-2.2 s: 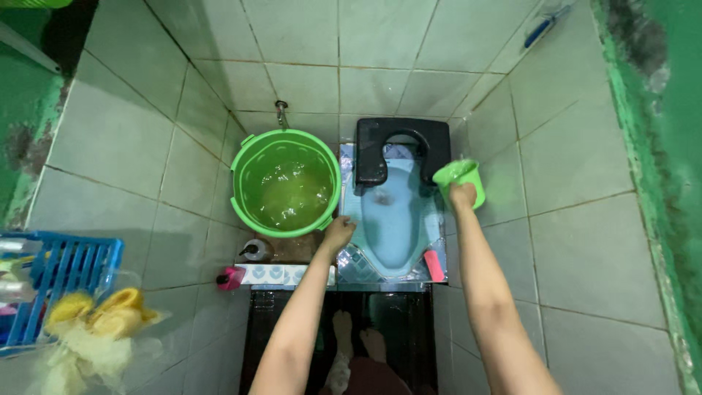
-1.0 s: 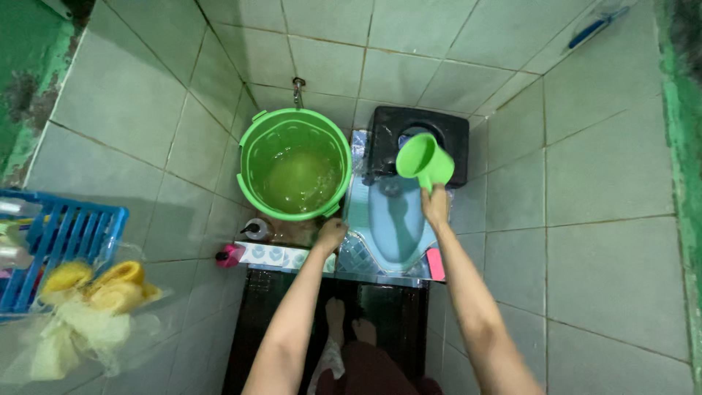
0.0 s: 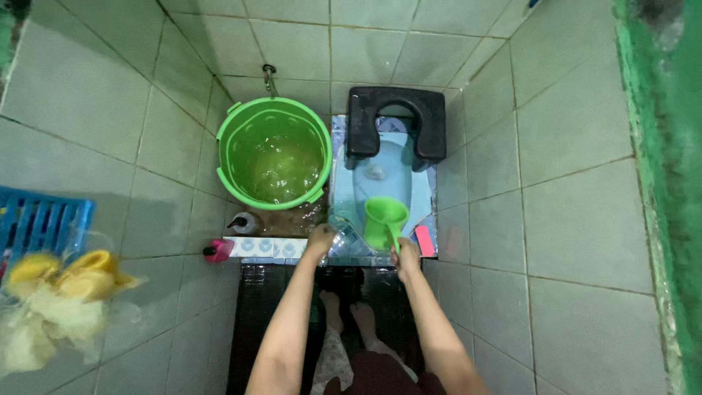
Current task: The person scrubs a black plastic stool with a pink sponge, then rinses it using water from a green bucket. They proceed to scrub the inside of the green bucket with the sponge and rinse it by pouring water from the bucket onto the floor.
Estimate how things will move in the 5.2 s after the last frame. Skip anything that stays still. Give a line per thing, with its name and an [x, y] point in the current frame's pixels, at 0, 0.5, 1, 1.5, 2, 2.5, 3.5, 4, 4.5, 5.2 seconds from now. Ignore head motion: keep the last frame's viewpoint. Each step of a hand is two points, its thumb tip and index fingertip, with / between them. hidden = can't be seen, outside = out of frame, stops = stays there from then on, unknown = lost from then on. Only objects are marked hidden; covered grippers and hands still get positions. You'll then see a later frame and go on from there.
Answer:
green plastic water dipper: [385, 222] [422, 207] [322, 180] [285, 164] [261, 179] [278, 160] [479, 125] [460, 141] [462, 173] [440, 205]
left hand: [337, 228]/[334, 227] [342, 227]/[337, 222] [305, 221]/[297, 216] [250, 194]/[243, 189] [250, 195]/[234, 184] [261, 191]/[249, 188] [398, 106]/[396, 103] [382, 143]/[375, 133] [360, 172]/[361, 177] [318, 218]/[317, 212]
right hand: [398, 236]/[394, 241] [437, 192]/[434, 192] [343, 208]/[346, 206] [296, 185]/[295, 173] [274, 169]/[292, 181] [307, 194]/[311, 200] [470, 146]/[468, 154] [456, 142]/[452, 152] [462, 191]/[458, 197] [402, 225]/[414, 222]

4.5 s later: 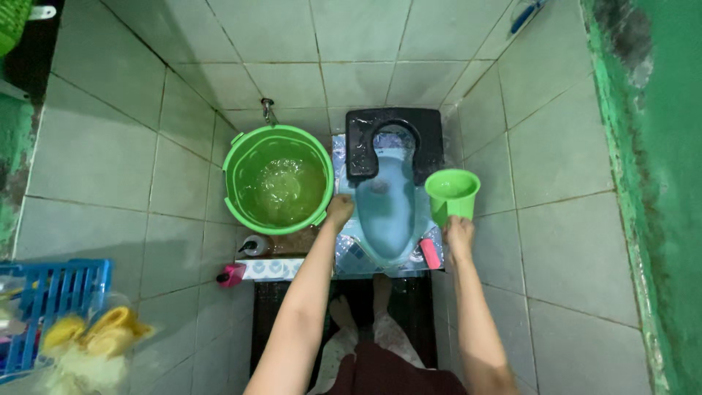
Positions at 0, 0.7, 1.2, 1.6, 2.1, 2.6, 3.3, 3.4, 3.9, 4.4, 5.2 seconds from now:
green plastic water dipper: [452, 195] [434, 227] [401, 200] [276, 192] [270, 200] [252, 210] [364, 247] [380, 256] [429, 224] [424, 212] [395, 310]
left hand: [353, 201]/[354, 204] [315, 249]/[314, 242] [294, 256]/[293, 250] [251, 244]/[243, 235] [243, 229]/[227, 220] [239, 224]/[218, 219] [292, 253]/[291, 245] [296, 253]/[296, 244] [312, 243]/[309, 235] [374, 241]/[375, 243] [335, 295]/[332, 290]
right hand: [454, 213]/[451, 219] [398, 249]/[410, 246] [384, 256]/[390, 250] [300, 221]/[302, 216] [287, 211]/[288, 203] [268, 202]/[283, 212] [370, 281]/[368, 288] [381, 285]/[378, 292] [402, 242]/[420, 238] [422, 248]/[413, 252] [397, 341]/[394, 340]

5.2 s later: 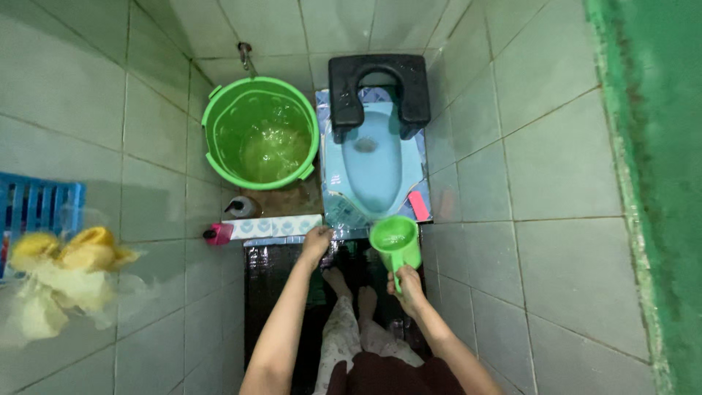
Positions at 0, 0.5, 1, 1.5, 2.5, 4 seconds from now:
green plastic water dipper: [395, 240] [429, 211] [285, 143] [282, 154] [291, 171] [357, 194]
pink scrubbing sponge: [418, 205] [418, 205] [418, 205] [418, 205] [418, 205] [343, 216]
left hand: [333, 229]/[329, 226] [315, 246]/[311, 243] [271, 207]/[252, 200] [240, 183]/[221, 173] [300, 182]/[308, 183] [362, 213]/[362, 214]
right hand: [398, 270]/[395, 269] [389, 214]/[394, 212] [312, 181]/[309, 173] [291, 172]/[293, 167] [318, 203]/[314, 202] [357, 220]/[357, 211]

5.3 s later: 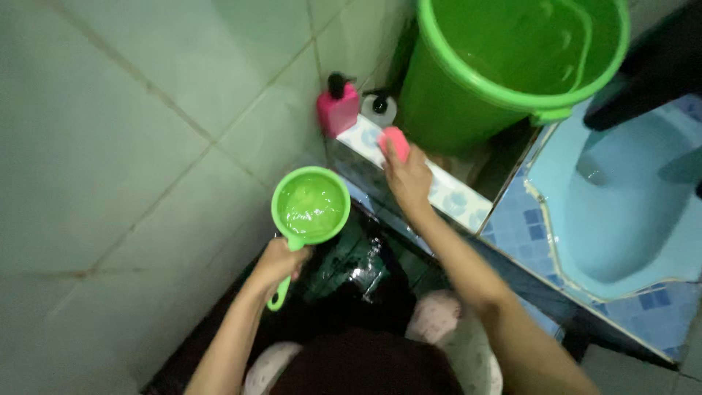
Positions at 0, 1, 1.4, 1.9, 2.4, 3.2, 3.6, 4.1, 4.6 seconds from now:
green plastic water dipper: [310, 206] [290, 255] [308, 255] [388, 269] [435, 289] [397, 253] [356, 246] [345, 232] [342, 215]
pink scrubbing sponge: [395, 145] [385, 229] [390, 238] [487, 295] [507, 306] [529, 271] [520, 211] [423, 173] [444, 160]
left hand: [309, 252]/[308, 257] [287, 293]/[285, 299] [300, 295]/[298, 298] [370, 307]/[367, 308] [416, 321]/[405, 323] [382, 296]/[376, 299] [346, 286]/[342, 287] [338, 269]/[335, 272] [329, 256]/[326, 259]
right hand: [390, 167]/[390, 142] [380, 238]/[378, 222] [389, 254]/[388, 235] [476, 306]/[494, 295] [500, 312]/[511, 312] [506, 276]/[527, 261] [513, 220]/[530, 207] [411, 181]/[424, 165] [428, 178]/[436, 151]

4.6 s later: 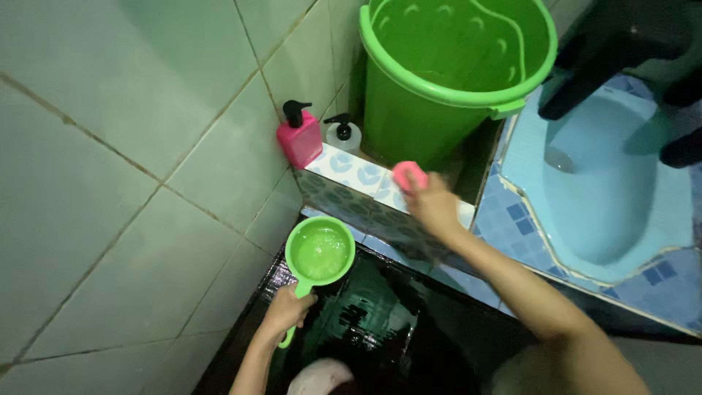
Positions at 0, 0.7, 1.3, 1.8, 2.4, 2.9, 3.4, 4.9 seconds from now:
green plastic water dipper: [320, 251] [433, 147] [514, 81] [455, 29] outside outside outside [435, 12]
pink scrubbing sponge: [410, 177] [505, 217] [540, 197] [518, 127] [527, 120] [523, 130] [533, 40] [399, 162]
left hand: [314, 298]/[311, 302] [412, 213]/[403, 220] [498, 145]/[490, 153] [454, 97]/[451, 102] [463, 51]/[457, 57] [484, 63]/[480, 75] [509, 55]/[505, 71] [502, 43]/[485, 45]
right hand: [398, 197]/[400, 169] [507, 233]/[513, 204] [540, 209]/[543, 180] [507, 134]/[515, 126] [515, 128]/[526, 100] [523, 138]/[532, 116] [549, 29]/[515, 27] [451, 40]/[442, 50]

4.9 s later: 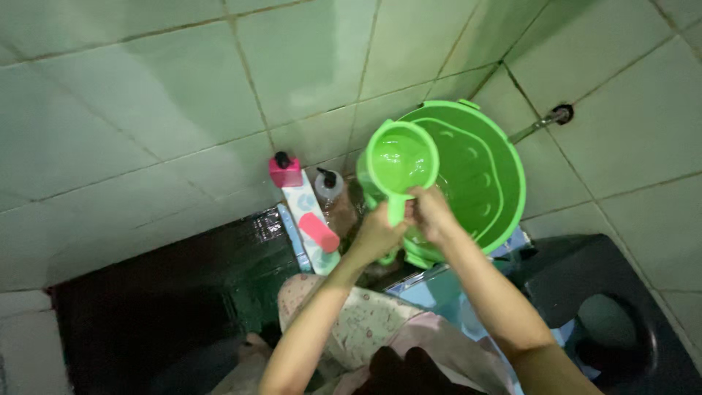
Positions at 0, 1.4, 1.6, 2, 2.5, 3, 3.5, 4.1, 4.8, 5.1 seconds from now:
green plastic water dipper: [399, 161] [398, 146] [374, 130] [252, 176] [260, 229] [279, 229] [251, 237] [243, 233] stops
pink scrubbing sponge: [319, 233] [319, 233] [319, 233] [319, 233] [319, 233] [319, 233] [296, 228] [360, 125] [471, 110] [439, 100]
left hand: [408, 221]/[407, 211] [379, 150]/[359, 146] [368, 151]/[337, 147] [218, 210]/[200, 201] [219, 243]/[215, 238] [241, 246]/[229, 233] [236, 221]/[227, 213] [341, 170]/[350, 174] [362, 161]/[352, 152] [368, 164]/[356, 143]
right hand: [405, 185]/[400, 185] [425, 163]/[425, 144] [403, 163]/[396, 137] [265, 211]/[264, 192] [257, 234]/[254, 228] [268, 239]/[276, 228] [297, 241]/[286, 211] [354, 147]/[354, 129] [451, 111]/[466, 104] [435, 119]/[445, 95]

